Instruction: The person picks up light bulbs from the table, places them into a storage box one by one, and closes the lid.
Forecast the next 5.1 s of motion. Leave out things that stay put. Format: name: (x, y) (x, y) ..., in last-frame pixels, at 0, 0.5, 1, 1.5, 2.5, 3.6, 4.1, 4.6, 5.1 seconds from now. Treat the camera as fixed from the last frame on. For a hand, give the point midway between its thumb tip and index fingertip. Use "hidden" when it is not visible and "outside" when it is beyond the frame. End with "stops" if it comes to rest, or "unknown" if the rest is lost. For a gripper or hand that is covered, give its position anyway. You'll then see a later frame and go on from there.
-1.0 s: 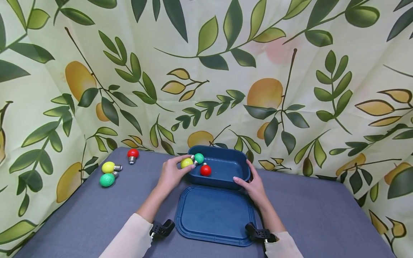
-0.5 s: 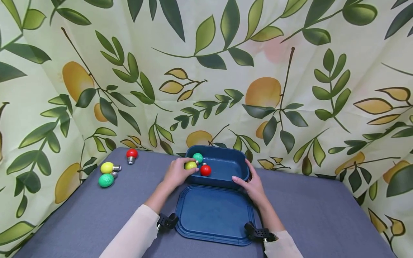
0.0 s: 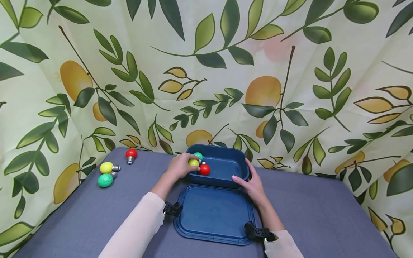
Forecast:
left hand: (201, 165) (202, 164) (202, 164) (202, 165) (190, 159) (126, 162) (118, 164) (109, 172) (108, 175)

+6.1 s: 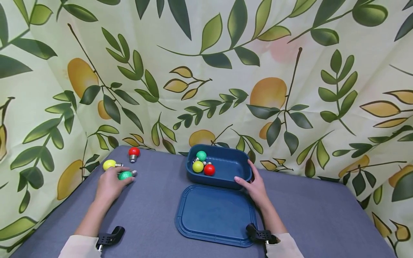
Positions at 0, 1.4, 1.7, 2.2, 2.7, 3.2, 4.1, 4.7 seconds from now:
green light bulb: (127, 176) (140, 180) (141, 178) (147, 177) (161, 172) (180, 162) (202, 154) (209, 152)
left hand: (131, 176) (146, 179) (148, 177) (154, 170) (167, 165) (181, 155) (205, 147) (213, 147)

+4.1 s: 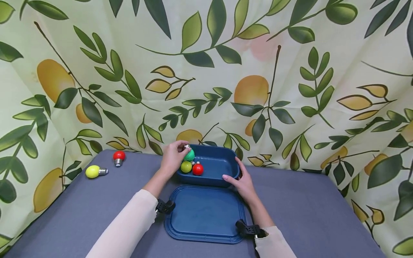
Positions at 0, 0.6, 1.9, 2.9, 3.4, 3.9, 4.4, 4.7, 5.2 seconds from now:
green light bulb: (189, 154) (196, 152) (195, 156) (205, 158) stops
left hand: (192, 147) (200, 146) (199, 151) (178, 150) (140, 154) (110, 161) (100, 168) (100, 172) (102, 175)

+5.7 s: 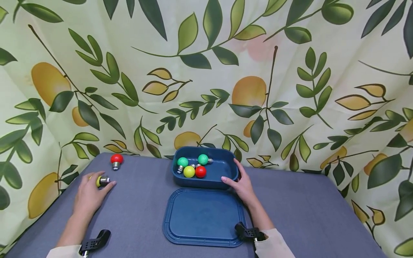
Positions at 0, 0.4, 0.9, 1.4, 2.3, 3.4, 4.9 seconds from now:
yellow light bulb: (101, 181) (103, 182) (107, 182) (115, 183) (114, 184) (121, 178) (188, 146)
left hand: (108, 179) (110, 180) (117, 181) (116, 175) (116, 176) (122, 170) (192, 141)

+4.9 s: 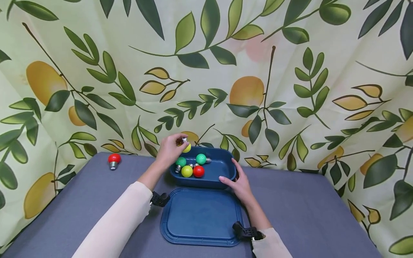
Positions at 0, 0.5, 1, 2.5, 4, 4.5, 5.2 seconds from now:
yellow light bulb: (186, 146) (190, 150) (191, 153) (190, 158) stops
red light bulb: (114, 160) (114, 160) (114, 160) (114, 160) (115, 159) (124, 161) (139, 167)
left hand: (189, 140) (193, 144) (195, 148) (189, 146) (116, 161) (124, 165) (139, 172)

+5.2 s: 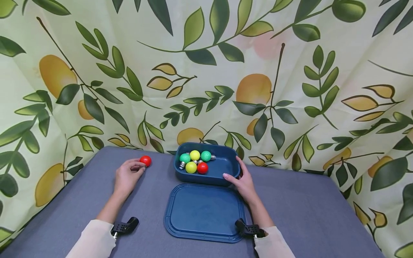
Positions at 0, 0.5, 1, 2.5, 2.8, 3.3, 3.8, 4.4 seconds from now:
red light bulb: (145, 162) (151, 164) (149, 165) (152, 173) (150, 170) (155, 161) (171, 154) (197, 151)
left hand: (144, 167) (147, 161) (150, 163) (159, 173) (159, 168) (164, 159) (180, 152) (202, 146)

